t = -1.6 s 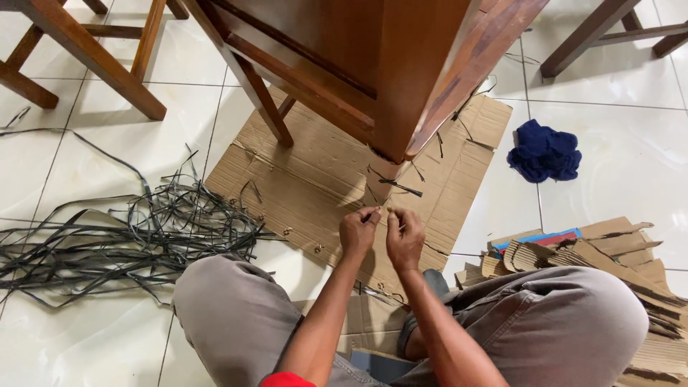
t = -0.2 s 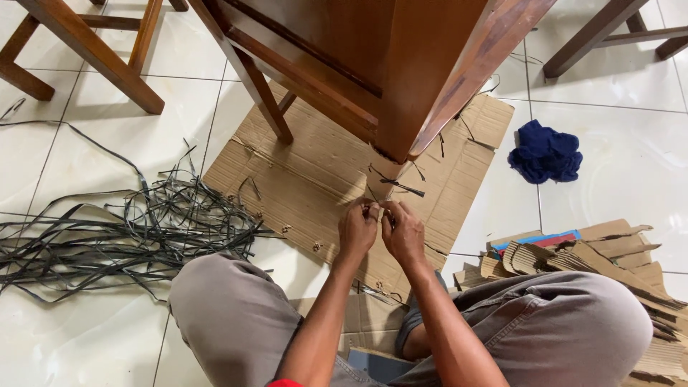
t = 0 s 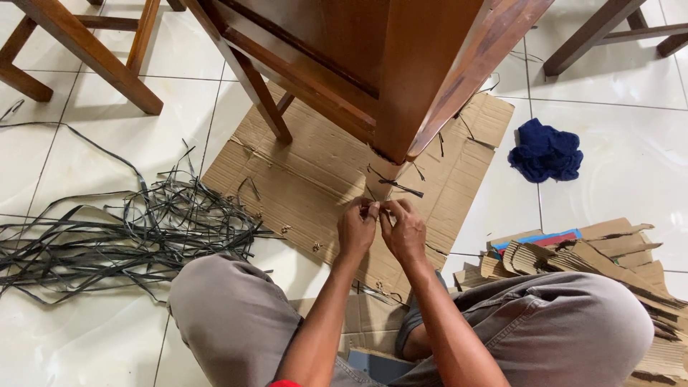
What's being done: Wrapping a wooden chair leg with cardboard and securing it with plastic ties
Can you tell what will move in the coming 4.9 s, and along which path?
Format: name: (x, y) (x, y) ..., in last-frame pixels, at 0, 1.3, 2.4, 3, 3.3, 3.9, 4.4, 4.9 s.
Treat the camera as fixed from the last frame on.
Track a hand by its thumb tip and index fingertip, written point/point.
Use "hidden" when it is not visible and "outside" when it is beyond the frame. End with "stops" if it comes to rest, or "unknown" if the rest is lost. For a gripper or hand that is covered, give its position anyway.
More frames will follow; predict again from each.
left hand: (376, 206)/(373, 208) (377, 213)/(377, 210) (368, 199)/(371, 199) (375, 209)/(374, 209) (380, 214)/(384, 211) (378, 213)/(380, 211) (364, 194)/(373, 196) (376, 203)/(374, 203)
right hand: (384, 212)/(381, 208) (384, 214)/(380, 207) (405, 202)/(404, 202) (403, 207)/(402, 204) (401, 203)/(402, 202) (387, 207)/(383, 199) stops

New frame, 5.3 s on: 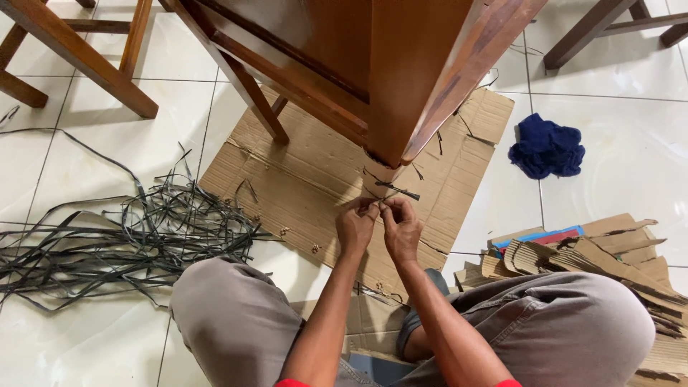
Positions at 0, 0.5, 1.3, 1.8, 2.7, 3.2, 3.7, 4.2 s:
short black plastic tie: (381, 200) (380, 199) (379, 197) (380, 198) (383, 200) (387, 200) (395, 202) (395, 202)
thin black plastic tie: (377, 293) (377, 293) (377, 293) (377, 293) (377, 293) (377, 293) (377, 293) (344, 289)
left hand: (375, 208)/(375, 207) (374, 206)/(374, 207) (373, 206)/(375, 199) (375, 204)/(374, 201) (368, 201)/(369, 196) (365, 204)/(366, 197) (346, 233)/(346, 230) (330, 267)/(330, 265)
right hand: (384, 206)/(387, 204) (382, 208)/(380, 202) (379, 206)/(379, 202) (382, 208)/(380, 204) (395, 206)/(403, 200) (407, 215)/(409, 212) (386, 241)/(386, 242) (361, 259)/(364, 256)

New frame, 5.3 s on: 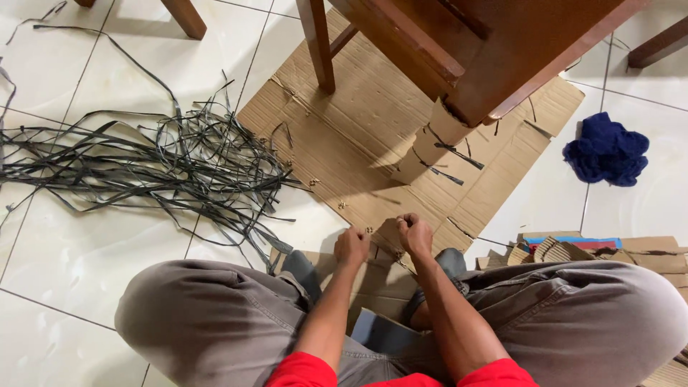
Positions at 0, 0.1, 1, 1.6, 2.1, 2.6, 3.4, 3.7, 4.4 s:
thin black plastic tie: (390, 223) (388, 224) (379, 211) (393, 214) (416, 206) (422, 177) (400, 170) (401, 172) (398, 166)
left hand: (362, 237)/(362, 240) (361, 233)/(358, 235) (376, 221)/(373, 217) (374, 214)/(372, 213) (392, 209)/(389, 202) (411, 178)/(400, 166) (397, 178)/(412, 154) (392, 176)/(410, 165) (389, 181)/(407, 166)
right hand: (398, 220)/(402, 219) (397, 221)/(399, 220) (390, 206)/(387, 200) (434, 203)/(429, 197) (447, 206)/(449, 201) (440, 184)/(438, 181) (417, 187)/(423, 189) (421, 189)/(426, 184) (420, 204)/(422, 195)

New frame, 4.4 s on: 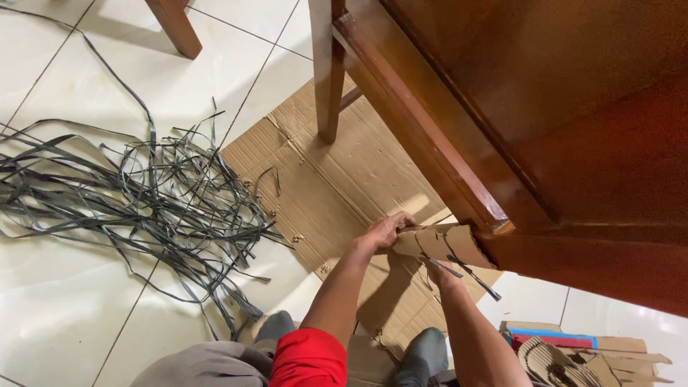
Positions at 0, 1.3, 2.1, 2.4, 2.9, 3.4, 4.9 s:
thin black plastic tie: (406, 228) (394, 222) (393, 225) (390, 230) (404, 250) (404, 254) (404, 246)
left hand: (391, 235)/(413, 223) (382, 229)/(389, 226) (384, 225)/(384, 226) (386, 234)/(383, 236) (400, 249)/(400, 248) (405, 251)/(404, 250) (399, 258)/(402, 255)
right hand: (413, 255)/(416, 244) (427, 249)/(428, 247) (429, 247)/(422, 254) (417, 244)/(422, 253) (411, 254)/(410, 255) (405, 268)/(405, 263) (409, 252)/(408, 250)

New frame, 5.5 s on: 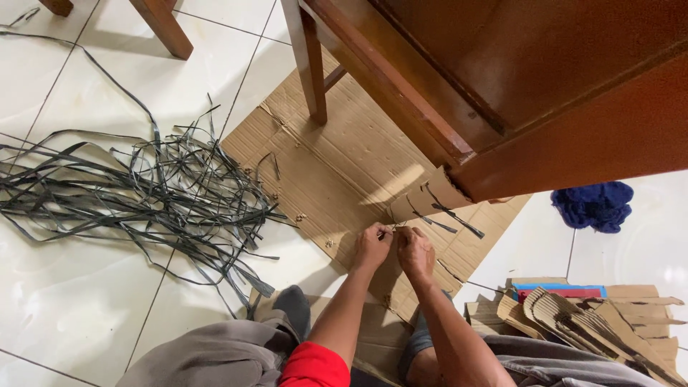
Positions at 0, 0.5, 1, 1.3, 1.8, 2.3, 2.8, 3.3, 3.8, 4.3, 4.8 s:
left hand: (389, 235)/(390, 232) (388, 224)/(391, 223) (393, 225)/(394, 226) (390, 230)/(394, 225) (389, 229)/(387, 226) (375, 217)/(376, 217) (378, 220)/(377, 209) (385, 230)/(387, 231) (385, 222)/(383, 220) (388, 221)/(388, 220) (389, 219)/(388, 222)
right hand: (401, 237)/(397, 233) (396, 234)/(397, 233) (397, 232)/(398, 230) (398, 233)/(398, 229) (396, 235)/(397, 227) (401, 232)/(399, 226) (404, 231)/(400, 226) (396, 232)/(394, 223) (392, 229)/(392, 225) stops

